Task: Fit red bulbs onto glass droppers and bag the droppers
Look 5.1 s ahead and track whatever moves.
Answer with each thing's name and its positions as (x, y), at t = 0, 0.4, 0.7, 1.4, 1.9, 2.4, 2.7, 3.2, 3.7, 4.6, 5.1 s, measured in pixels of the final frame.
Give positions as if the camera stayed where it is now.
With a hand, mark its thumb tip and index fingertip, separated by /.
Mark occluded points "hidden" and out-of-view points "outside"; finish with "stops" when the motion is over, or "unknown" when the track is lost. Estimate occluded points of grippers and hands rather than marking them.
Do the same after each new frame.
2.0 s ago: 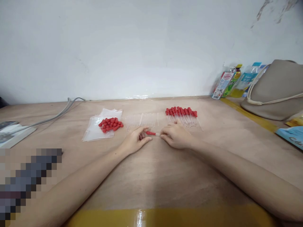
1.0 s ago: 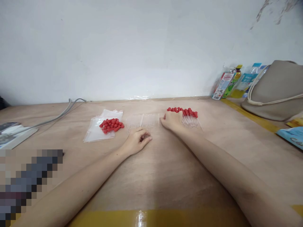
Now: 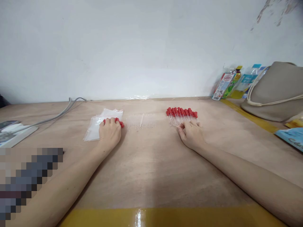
red rubber bulb: hidden hidden (149, 138) (149, 134) (151, 138) (150, 136) (150, 134) (150, 138) (151, 137) (166, 112) hidden
clear glass dropper tube: (176, 126) (169, 127) (163, 134) (160, 134) (160, 137) (159, 135) (159, 134) (159, 137) (159, 137) hidden hidden
left hand: (118, 126)/(117, 127) (130, 131)/(129, 133) (152, 139)/(152, 137) (151, 136)/(154, 135) (153, 140)/(155, 140) (154, 139)/(155, 136) (153, 137)/(153, 133) (155, 140)/(155, 138) (154, 138)/(156, 137) stops
right hand: (179, 127)/(181, 128) (174, 130)/(170, 127) (169, 135)/(167, 135) (166, 136)/(161, 135) (165, 136)/(160, 137) (161, 136)/(160, 137) (161, 135)/(158, 134) (162, 137)/(159, 138) (159, 137)/(159, 139) (166, 116)/(169, 116) (154, 119)/(157, 119)

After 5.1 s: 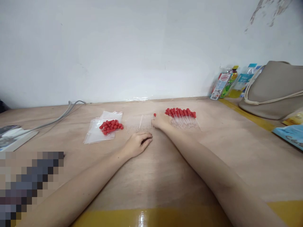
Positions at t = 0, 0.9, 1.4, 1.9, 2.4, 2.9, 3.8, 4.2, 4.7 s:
red rubber bulb: hidden hidden hidden (127, 124) (143, 124) (148, 129) (149, 132) (150, 135) (150, 136)
clear glass dropper tube: hidden (171, 125) (167, 127) (167, 127) (167, 128) (162, 129) (158, 133) (159, 134) (159, 136)
left hand: (151, 140)/(155, 139) (123, 123)/(121, 124) (119, 124)/(121, 127) (121, 124)/(126, 125) (140, 128)/(144, 125) (148, 131)/(147, 131) (150, 133)/(153, 132) (151, 136)/(154, 137) (153, 138)/(155, 137)
right hand: (153, 120)/(156, 119) (172, 128)/(174, 129) (170, 130)/(172, 131) (169, 130)/(172, 131) (169, 130)/(171, 131) (165, 132)/(164, 131) (162, 134)/(159, 136) (166, 133)/(161, 135) (162, 135)/(162, 137)

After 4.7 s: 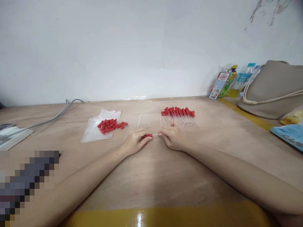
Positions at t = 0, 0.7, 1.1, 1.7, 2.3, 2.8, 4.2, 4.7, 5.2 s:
red rubber bulb: (148, 136) (150, 131) (166, 111) hidden hidden hidden hidden hidden hidden
red rubber bulb: (144, 143) (144, 143) (141, 143) (141, 142) (140, 133) (145, 133) (149, 136) (149, 134) (147, 135)
left hand: (151, 137)/(153, 136) (148, 137)/(148, 130) (145, 146)/(144, 145) (146, 144)/(144, 144) (144, 136)/(146, 132) (149, 136)/(150, 132) (152, 139)/(154, 136) (151, 137)/(154, 134) (150, 138)/(150, 133)
right hand: (160, 134)/(160, 137) (161, 133)/(162, 135) (167, 115)/(168, 119) (159, 119)/(163, 121) (165, 133)/(160, 131) (162, 138)/(157, 136) (159, 135)/(155, 136) (156, 134)/(153, 134) (158, 137)/(157, 137)

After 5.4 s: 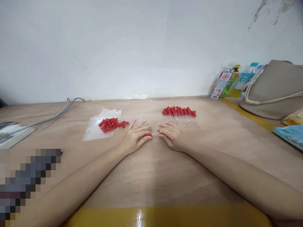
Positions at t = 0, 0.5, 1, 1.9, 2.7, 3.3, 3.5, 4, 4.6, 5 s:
red rubber bulb: (148, 134) (148, 136) (166, 111) hidden hidden hidden hidden hidden hidden hidden
clear glass dropper tube: (157, 134) (157, 135) (173, 116) hidden hidden hidden hidden hidden hidden hidden
pile of red bulbs: (110, 124) (110, 124) (110, 124) (110, 124) (116, 122) (128, 121) (129, 121) (126, 123) stops
row of clear glass tubes: (139, 118) (139, 118) (139, 118) (139, 118) (141, 119) (152, 118) stops
red rubber bulb: hidden hidden hidden hidden hidden hidden hidden hidden (145, 120) (148, 131)
clear glass dropper tube: hidden hidden hidden hidden hidden hidden hidden hidden (167, 118) (163, 126)
left hand: (151, 138)/(151, 134) (152, 138)/(153, 137) (150, 140)/(154, 131) (149, 138)/(152, 133) (124, 118)/(122, 118) (135, 119)/(134, 118) (133, 119)/(132, 117) (143, 121)/(142, 122) (147, 122)/(147, 120) (151, 133)/(149, 132)
right hand: (161, 135)/(158, 135) (160, 135)/(158, 137) (174, 118)/(175, 124) (165, 115)/(170, 118) (151, 120)/(153, 120) (162, 123)/(163, 124) (162, 122)/(164, 123) (164, 119)/(166, 124) (172, 124)/(168, 120) (170, 130)/(163, 127)

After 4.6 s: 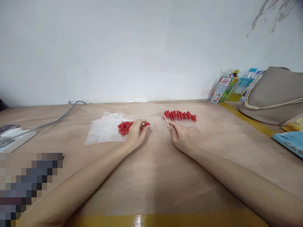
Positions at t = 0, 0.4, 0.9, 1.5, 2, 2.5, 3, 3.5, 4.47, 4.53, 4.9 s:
red rubber bulb: (146, 124) (149, 136) (150, 134) (150, 136) (150, 139) (151, 142) (150, 144) (148, 140) hidden hidden hidden
clear glass dropper tube: (167, 123) (164, 131) (161, 135) (161, 137) (160, 139) (161, 141) (159, 143) (157, 142) hidden hidden hidden
left hand: (148, 126)/(148, 124) (152, 138)/(150, 137) (151, 137)/(153, 134) (153, 138)/(154, 137) (153, 141)/(155, 141) (154, 143)/(154, 142) (154, 146)/(154, 144) (152, 143)/(153, 140) (151, 141)/(151, 140) (150, 140)/(150, 139) (141, 130)/(140, 128)
right hand: (172, 128)/(168, 124) (170, 135)/(164, 131) (166, 138)/(163, 138) (165, 139)/(162, 139) (165, 139)/(161, 141) (165, 142)/(163, 143) (162, 143)/(164, 148) (160, 143)/(162, 148) (165, 121)/(167, 123) (164, 122)/(166, 124) (164, 124)/(164, 126)

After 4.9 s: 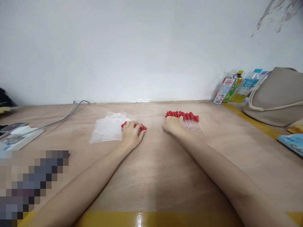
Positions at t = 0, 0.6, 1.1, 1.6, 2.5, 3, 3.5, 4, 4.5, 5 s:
red rubber bulb: hidden (143, 129) (150, 136) (149, 135) (152, 142) (152, 140) (168, 116) hidden hidden hidden
clear glass dropper tube: hidden (167, 122) (161, 135) (159, 136) (161, 142) (161, 140) (174, 121) hidden hidden hidden
red rubber bulb: hidden hidden hidden (144, 126) (144, 126) (144, 126) (144, 126) (144, 126) (145, 128) (148, 131)
left hand: (144, 130)/(143, 128) (143, 129)/(146, 129) (151, 137)/(153, 129) (152, 137)/(153, 135) (156, 145)/(156, 142) (156, 143)/(156, 139) (150, 137)/(150, 134) (147, 133)/(147, 131) (144, 129)/(146, 127) (149, 133)/(150, 131)
right hand: (166, 124)/(167, 126) (168, 124)/(168, 126) (165, 138)/(164, 137) (163, 140)/(162, 140) (163, 141)/(163, 143) (162, 139)/(165, 143) (173, 122)/(176, 127) (165, 119)/(169, 122) (165, 123)/(166, 125) (166, 122)/(165, 123)

